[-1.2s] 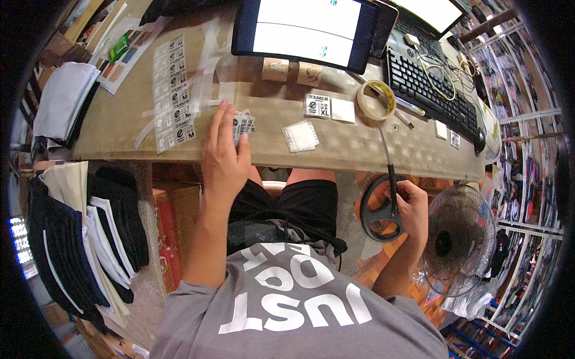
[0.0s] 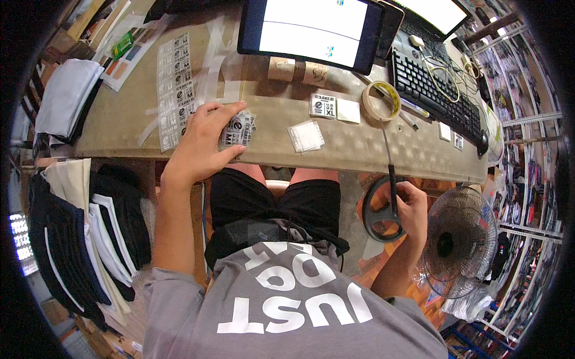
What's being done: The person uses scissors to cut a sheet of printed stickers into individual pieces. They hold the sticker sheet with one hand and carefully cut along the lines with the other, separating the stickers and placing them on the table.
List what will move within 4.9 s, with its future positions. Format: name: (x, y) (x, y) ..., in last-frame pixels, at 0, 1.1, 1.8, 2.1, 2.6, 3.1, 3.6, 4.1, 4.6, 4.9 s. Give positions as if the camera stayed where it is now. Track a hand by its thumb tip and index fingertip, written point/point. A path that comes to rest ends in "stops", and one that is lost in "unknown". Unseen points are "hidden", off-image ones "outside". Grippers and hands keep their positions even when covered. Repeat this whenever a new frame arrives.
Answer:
black-handled scissors: (392, 168) (391, 167) (393, 166) (392, 167) (393, 149) (384, 146) (393, 151) (393, 157) (393, 153) (399, 156)
left hand: (235, 149)/(240, 105) (247, 128)/(246, 114) (256, 123)/(245, 109) (250, 126)/(243, 102) (234, 149)/(235, 116) (241, 143)/(250, 123) (243, 138)/(252, 113) (256, 130)/(238, 101) (237, 126)/(224, 105) (173, 130)/(159, 118)
right hand: (390, 194)/(392, 189) (388, 192)/(392, 190) (390, 190)/(392, 189) (391, 193)/(393, 189) (407, 171)/(409, 159) (398, 170)/(401, 161) (407, 176)/(409, 166) (400, 182)/(405, 171) (403, 173)/(406, 163) (396, 181)/(395, 175)

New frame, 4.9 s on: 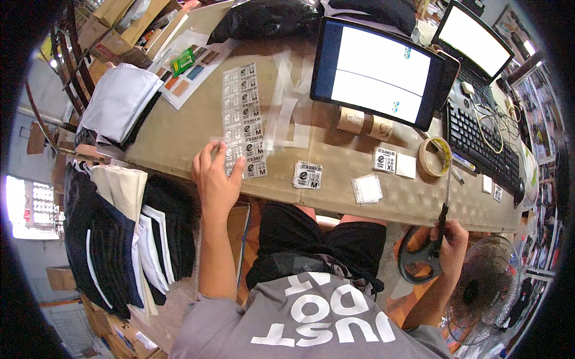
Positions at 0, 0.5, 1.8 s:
black-handled scissors: (444, 209) (416, 194) (404, 176)
smartphone in a pink case: (447, 81) (447, 81) (447, 147)
left hand: (238, 161)/(223, 146) (229, 153)/(221, 146) (243, 182)/(215, 154)
right hand: (437, 233)/(437, 227) (436, 214)/(441, 202) (456, 149)/(453, 132)

